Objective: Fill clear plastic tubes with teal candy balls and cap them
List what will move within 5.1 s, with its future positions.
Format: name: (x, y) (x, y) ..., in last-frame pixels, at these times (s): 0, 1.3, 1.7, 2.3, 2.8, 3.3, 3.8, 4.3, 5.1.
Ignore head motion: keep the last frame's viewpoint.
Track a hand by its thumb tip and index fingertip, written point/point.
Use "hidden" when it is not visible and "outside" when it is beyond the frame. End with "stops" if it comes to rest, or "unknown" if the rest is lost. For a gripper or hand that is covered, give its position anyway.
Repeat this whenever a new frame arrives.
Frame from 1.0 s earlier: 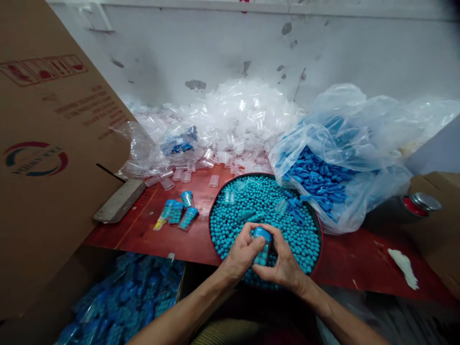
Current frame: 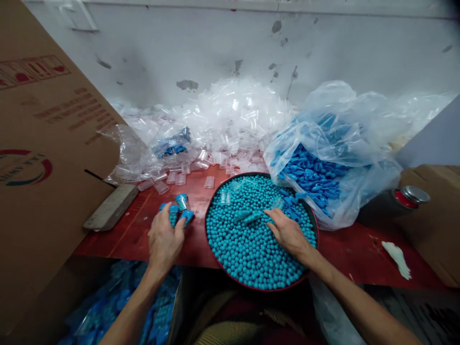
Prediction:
clear candy tube with blue cap: (171, 217) (168, 248) stops
clear tube of teal candy: (252, 218) (256, 233) (248, 233) (249, 231) (250, 232) (248, 238) (246, 238) (251, 244) (219, 238)
blue plastic cap: hidden (274, 215) (271, 216) (255, 225) (256, 228) (251, 233) (249, 234) (251, 234) (220, 229)
left hand: (189, 216)/(181, 204) (257, 229)/(256, 221) (250, 230)/(250, 225) (256, 233)/(254, 218) (255, 238)/(256, 221) (256, 239)/(256, 223) (251, 238)/(251, 225) (258, 239)/(257, 227) (224, 230)/(221, 223)
right hand: (268, 225)/(262, 213) (276, 223)/(276, 228) (276, 223)/(266, 221) (261, 225)/(256, 228) (264, 226)/(267, 235) (260, 234)/(263, 242) (264, 228)/(258, 214) (247, 258)/(249, 225) (245, 242)/(241, 213)

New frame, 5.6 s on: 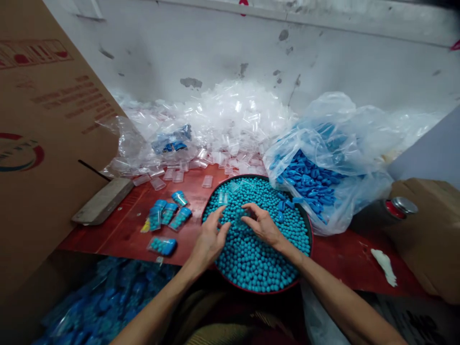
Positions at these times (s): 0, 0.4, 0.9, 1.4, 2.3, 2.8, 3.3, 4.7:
clear tube of teal candy: (242, 217) (249, 231) (251, 233) (250, 231) (252, 232) (250, 231) (250, 232) (249, 235)
blue plastic cap: (281, 205) (282, 205) (274, 211) (255, 225) (256, 227) (254, 227) stops
left hand: (227, 222)/(225, 208) (252, 227)/(252, 229) (255, 234)/(254, 231) (255, 236)/(254, 224) (258, 241)/(257, 218) (256, 240)/(256, 217) (259, 244)/(257, 217) (257, 244)/(255, 216)
right hand: (242, 219)/(239, 211) (276, 207)/(280, 205) (269, 216)/(269, 209) (262, 233)/(254, 222) (261, 232)/(251, 228) (261, 232)/(250, 224) (262, 232)/(252, 227) (260, 235)/(253, 227)

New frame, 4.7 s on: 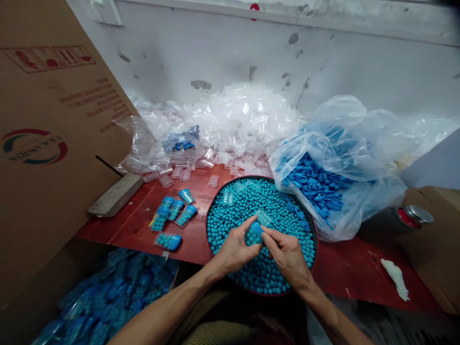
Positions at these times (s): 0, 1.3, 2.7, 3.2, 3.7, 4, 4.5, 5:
clear tube of teal candy: (253, 235) (256, 243) (138, 226) stops
clear plastic tube: hidden hidden (243, 213) (243, 213) (243, 213) (243, 213) (252, 216) (256, 225)
clear plastic tube: (264, 218) (264, 218) (264, 218) (264, 218) (264, 218) (271, 209) (271, 213) (269, 225)
clear plastic tube: (213, 180) (213, 180) (213, 180) (215, 175) (230, 196) stops
clear plastic tube: (228, 197) (228, 197) (239, 190) (240, 185) stops
blue plastic cap: (255, 229) (256, 232) (131, 224) stops
left hand: (261, 244)/(259, 216) (262, 237)/(263, 230) (228, 190)/(230, 183) (220, 177)/(218, 170) (235, 213)/(250, 202) (237, 212)/(246, 196) (249, 221)/(254, 208) (253, 227)/(260, 206)
right hand: (264, 236)/(257, 227) (248, 257)/(258, 225) (254, 194)/(247, 187) (278, 197)/(273, 192) (267, 210)/(265, 201) (274, 213)/(271, 205) (276, 214)/(270, 206) (269, 226)/(263, 217)

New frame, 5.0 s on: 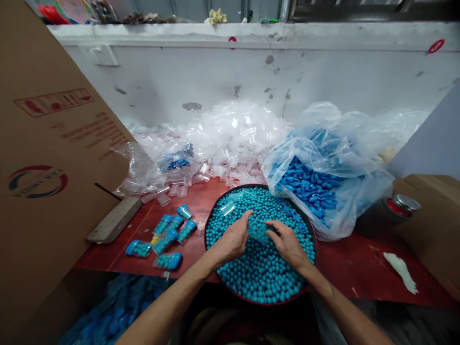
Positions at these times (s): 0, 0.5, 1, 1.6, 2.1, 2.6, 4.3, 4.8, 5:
clear plastic tube: (253, 233) (253, 234) (263, 243) (248, 238) (242, 241) (247, 242) (248, 242) (256, 242) (257, 243)
clear plastic tube: (263, 231) (261, 228) (269, 238) (251, 231) (241, 236) (245, 236) (251, 237) (258, 235) (259, 236)
clear plastic tube: (228, 208) (228, 208) (228, 208) (228, 208) (229, 212) (247, 235) (248, 236) (255, 233) (256, 235)
clear plastic tube: (235, 196) (235, 196) (235, 196) (235, 196) (235, 196) (235, 196) (242, 200) (255, 225) (255, 230)
left hand: (250, 235)/(255, 214) (256, 243)/(257, 224) (268, 251)/(263, 242) (250, 244)/(252, 236) (240, 248)/(239, 231) (243, 248)/(244, 224) (242, 241)/(245, 225) (254, 247)/(253, 220) (255, 251)/(253, 221)
right hand: (266, 233)/(260, 225) (264, 236)/(257, 231) (269, 246)/(266, 241) (256, 233)/(252, 234) (228, 213)/(227, 210) (248, 229)/(241, 233) (251, 201)/(249, 201) (253, 213)/(247, 212) (252, 211)/(247, 202)

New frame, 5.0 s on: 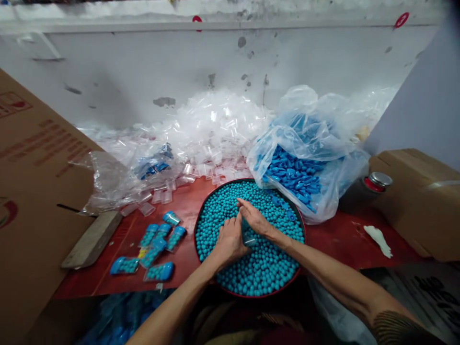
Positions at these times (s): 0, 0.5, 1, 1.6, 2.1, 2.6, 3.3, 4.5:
clear plastic tube: (249, 239) (247, 236) (226, 236) (226, 226) (231, 226) (235, 222) (242, 216) (236, 231)
clear plastic tube: (249, 235) (247, 232) (226, 233) (226, 224) (230, 223) hidden hidden hidden
clear plastic tube: (248, 231) (246, 229) (224, 229) (224, 221) (228, 221) hidden hidden hidden
clear plastic tube: (247, 226) (245, 225) (223, 225) hidden hidden hidden hidden hidden
left hand: (248, 247)/(243, 218) (250, 245)/(246, 222) (223, 240)/(221, 220) (222, 232)/(222, 219) (229, 233)/(224, 215) (239, 226)/(227, 206) (253, 227)/(243, 204) (243, 234)/(239, 228)
right hand: (240, 209)/(235, 200) (264, 198)/(249, 197) (240, 257)/(234, 248) (245, 190)/(240, 192) (247, 184)/(240, 191) (251, 186)/(239, 193) (261, 191)/(242, 191) (265, 225)/(261, 218)

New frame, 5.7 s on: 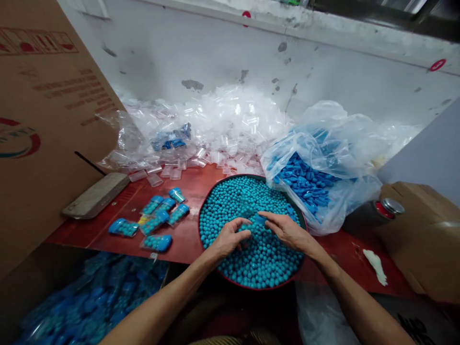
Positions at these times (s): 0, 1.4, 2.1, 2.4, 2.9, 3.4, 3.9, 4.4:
clear plastic tube: (248, 230) (246, 229) (245, 228) (247, 230) (249, 231) (243, 241) (177, 211) (150, 223)
blue plastic cap: (259, 220) (250, 226) (248, 225) (250, 227) (249, 224) (243, 231) (182, 206) (159, 215)
left hand: (252, 233)/(251, 225) (252, 233)/(251, 217) (250, 235)/(250, 218) (253, 235)/(253, 220) (253, 231)/(254, 213) (251, 233)/(252, 228) (187, 207)/(186, 197) (249, 213)/(246, 204)
right hand: (266, 223)/(256, 216) (253, 231)/(250, 232) (252, 231)/(249, 229) (260, 220)/(260, 214) (241, 246)/(251, 212) (235, 253)/(242, 220) (290, 211)/(288, 209) (283, 216)/(270, 207)

